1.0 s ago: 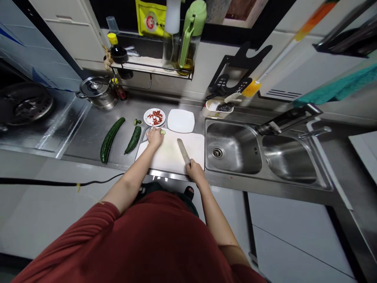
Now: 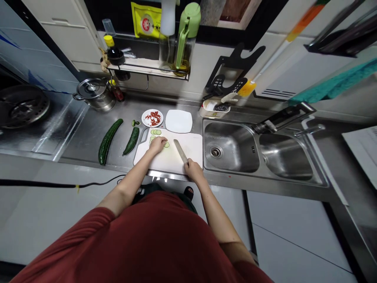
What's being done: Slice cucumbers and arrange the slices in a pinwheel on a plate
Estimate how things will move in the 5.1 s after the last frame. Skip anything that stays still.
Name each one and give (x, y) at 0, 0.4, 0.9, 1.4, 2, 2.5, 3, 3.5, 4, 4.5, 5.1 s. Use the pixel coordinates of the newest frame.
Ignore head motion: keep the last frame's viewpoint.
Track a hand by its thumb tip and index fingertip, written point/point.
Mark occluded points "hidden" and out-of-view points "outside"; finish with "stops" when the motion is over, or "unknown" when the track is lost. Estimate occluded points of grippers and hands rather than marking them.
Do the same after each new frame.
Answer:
kitchen knife: (182, 153) (178, 159) (177, 158) (175, 157) (175, 156) (175, 155) (175, 156) (175, 156) (178, 160) (186, 154) (184, 154)
round cucumber slice: (167, 145) (166, 145) (166, 145) (166, 145) (166, 145) (166, 145) (166, 145) (166, 145) (166, 145) (167, 146) (153, 146)
left hand: (165, 142)/(167, 141) (164, 142)/(165, 141) (164, 142)/(165, 141) (164, 142)/(165, 141) (164, 142)/(164, 141) (164, 142)/(164, 141) (164, 142)/(164, 141) (164, 142)/(164, 141) (164, 142)/(165, 142) (165, 144)/(166, 144) (150, 147)/(150, 145)

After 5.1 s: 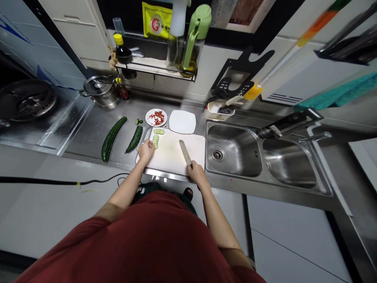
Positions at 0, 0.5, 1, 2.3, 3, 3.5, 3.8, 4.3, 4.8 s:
kitchen knife: (186, 155) (187, 155) (186, 154) (180, 159) stops
round cucumber slice: (162, 132) (162, 132) (163, 131) (169, 147) stops
left hand: (153, 146)/(153, 144) (156, 143)/(156, 139) (161, 133)/(161, 130) (167, 144)/(167, 143) stops

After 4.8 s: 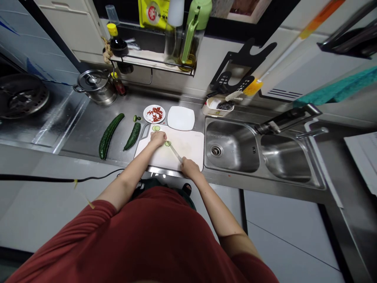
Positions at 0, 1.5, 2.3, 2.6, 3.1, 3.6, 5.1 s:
kitchen knife: (177, 155) (177, 155) (179, 157) (180, 158) (188, 150) (186, 149) (185, 149)
round cucumber slice: (168, 143) (168, 143) (168, 143) (168, 143) (168, 143) (168, 143) (156, 146)
left hand: (166, 140)/(166, 140) (166, 140)/(166, 140) (166, 140)/(165, 140) (165, 139)/(166, 140) (167, 141)/(168, 140) (168, 143)/(167, 142) (155, 146)/(153, 147)
right hand: (184, 164)/(182, 163) (184, 164)/(183, 164) (186, 168)/(185, 167) (187, 169)/(186, 168) (190, 162)/(192, 163) (188, 159)/(190, 161) (188, 160)/(189, 161)

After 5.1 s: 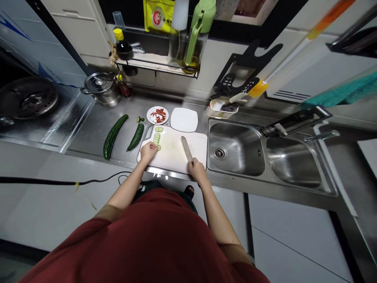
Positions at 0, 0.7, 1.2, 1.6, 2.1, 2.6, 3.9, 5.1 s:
kitchen knife: (187, 151) (188, 151) (187, 150) (188, 151) (188, 151) (187, 151) (181, 159) (180, 156)
round cucumber slice: (160, 129) (160, 129) (160, 129) (161, 130) (165, 134) (171, 145) stops
left hand: (157, 148)/(155, 148) (153, 147)/(153, 146) (160, 136)/(158, 132) (161, 131)/(159, 128) (162, 134)/(163, 132) (169, 140)/(171, 140) stops
right hand: (190, 162)/(192, 163) (190, 162)/(192, 163) (190, 162)/(191, 163) (190, 162)/(191, 162) (191, 162)/(191, 162) (190, 162)/(191, 162) (188, 170)/(188, 169) (186, 166)/(185, 165)

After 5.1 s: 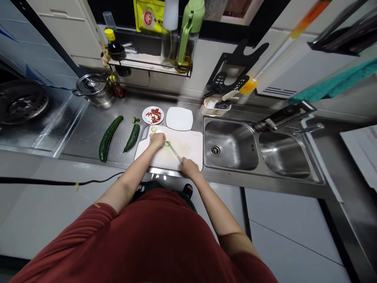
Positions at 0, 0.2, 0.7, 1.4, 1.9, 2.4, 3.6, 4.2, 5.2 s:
kitchen knife: (177, 155) (177, 155) (178, 155) (176, 155) (178, 157) (177, 155) (182, 158) (187, 153) (186, 152)
right hand: (183, 164)/(182, 163) (184, 164)/(183, 164) (183, 164)/(183, 164) (183, 164)/(183, 164) (186, 167)/(185, 167) (184, 164)/(183, 164) (186, 167)/(188, 168) (189, 162)/(191, 164) (188, 161)/(189, 162)

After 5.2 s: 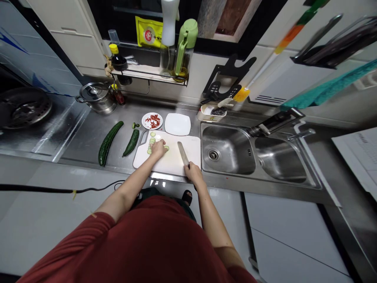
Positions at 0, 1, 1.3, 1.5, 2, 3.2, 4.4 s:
round cucumber slice: (166, 148) (157, 152) (150, 153) (150, 153) (150, 153) (150, 153) hidden
round cucumber slice: (153, 134) (153, 134) (153, 134) (153, 134) (153, 134) (153, 135) (167, 150)
left hand: (167, 148)/(165, 146) (156, 152)/(155, 150) (149, 153)/(148, 151) (148, 153)/(147, 151) (147, 154)/(147, 151) (152, 135)/(151, 133) (166, 145)/(168, 145)

